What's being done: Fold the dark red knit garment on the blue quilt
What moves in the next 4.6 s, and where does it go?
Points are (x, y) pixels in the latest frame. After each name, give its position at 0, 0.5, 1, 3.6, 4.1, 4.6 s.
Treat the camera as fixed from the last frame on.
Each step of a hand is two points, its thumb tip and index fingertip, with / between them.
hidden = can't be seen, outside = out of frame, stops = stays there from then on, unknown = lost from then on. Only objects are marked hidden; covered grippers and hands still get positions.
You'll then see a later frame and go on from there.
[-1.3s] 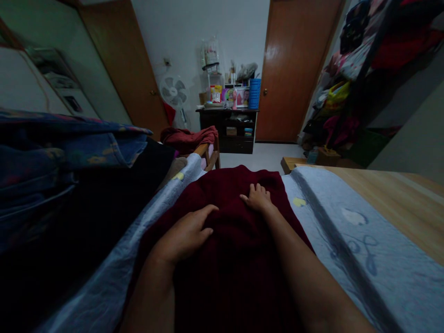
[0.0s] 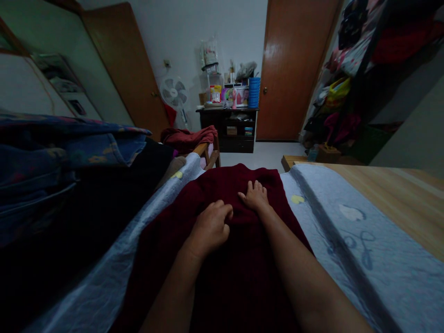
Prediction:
dark red knit garment: (218, 248) (222, 251) (224, 253) (220, 238) (218, 237) (217, 232)
left hand: (220, 228)/(229, 224) (208, 248)/(221, 243) (182, 306)/(199, 291) outside/(277, 307) (270, 302)/(279, 288) (254, 240)/(256, 226)

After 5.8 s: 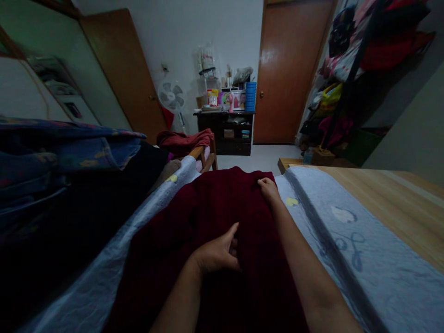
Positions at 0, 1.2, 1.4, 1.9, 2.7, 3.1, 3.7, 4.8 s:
dark red knit garment: (211, 235) (211, 235) (211, 235) (210, 236) (209, 239) (210, 262) (209, 276) (207, 267)
left hand: (245, 272)/(240, 223) (221, 258)/(229, 248) (239, 250)/(237, 222) (248, 257)/(241, 223) (246, 254)/(240, 220) (240, 230)/(238, 219) (240, 256)/(237, 215) (270, 245)/(260, 211)
right hand: (259, 181)/(259, 185) (260, 180)/(259, 184) (259, 181)/(258, 184) (255, 181)/(254, 182) (263, 195)/(263, 193) (263, 246)/(263, 232) (261, 280)/(243, 244) unknown

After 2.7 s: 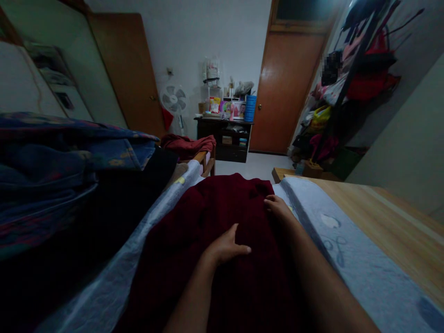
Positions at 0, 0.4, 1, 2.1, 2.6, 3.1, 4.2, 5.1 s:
dark red knit garment: (214, 239) (216, 259) (220, 268) (222, 258) (222, 254) (218, 257) (214, 265) (213, 286)
left hand: (250, 251)/(242, 222) (244, 230)/(240, 221) (247, 252)/(242, 217) (276, 240)/(264, 213) (289, 269)/(290, 256) (256, 241)/(247, 223) (249, 232)/(243, 222) (250, 232)/(245, 221)
right hand: (262, 200)/(262, 199) (265, 244)/(265, 232) (265, 271)/(249, 241) unknown

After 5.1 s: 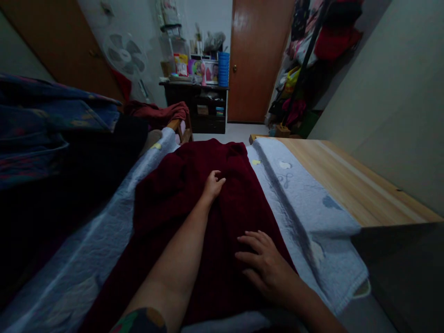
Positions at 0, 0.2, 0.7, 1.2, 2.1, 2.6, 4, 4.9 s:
dark red knit garment: (197, 211) (198, 209) (204, 213) (206, 218) (208, 212) (206, 204) (195, 187) (196, 189)
left hand: (225, 179)/(221, 173) (227, 178)/(221, 174) (226, 187)/(221, 174) (232, 185)/(227, 171) (250, 206)/(248, 191) (240, 187)/(241, 179) (242, 182)/(230, 167) (228, 170)/(223, 162)
right hand: (250, 272)/(235, 259) (264, 255)/(255, 243) (273, 229)/(271, 219) (270, 239)/(268, 221) (267, 216)/(262, 205) (250, 199)/(246, 190) (233, 148)/(232, 151) (230, 150)/(230, 152)

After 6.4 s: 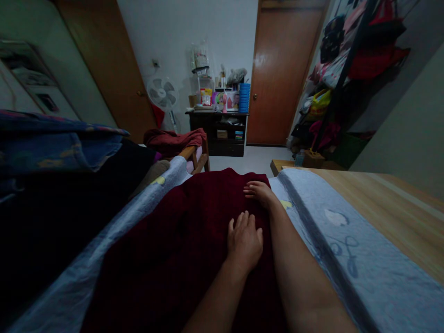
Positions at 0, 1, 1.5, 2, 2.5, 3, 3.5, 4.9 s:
right hand: (247, 187)/(247, 185) (256, 187)/(252, 182) (262, 183)/(258, 180) (264, 186)/(267, 190) (266, 186)/(270, 184) (258, 189)/(254, 191) (257, 189)/(252, 185) (244, 197)/(242, 199)

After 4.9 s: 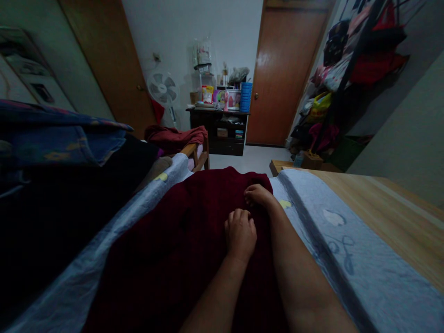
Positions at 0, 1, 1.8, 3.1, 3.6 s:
dark red knit garment: (200, 244) (199, 256) (198, 256) (198, 264) (205, 276)
left hand: (251, 220)/(251, 217) (241, 222)/(237, 216) (239, 228)/(243, 220) (246, 249)/(247, 244) (253, 263)/(254, 231)
right hand: (246, 195)/(243, 197) (249, 221)/(247, 211) (251, 220)/(248, 210) stops

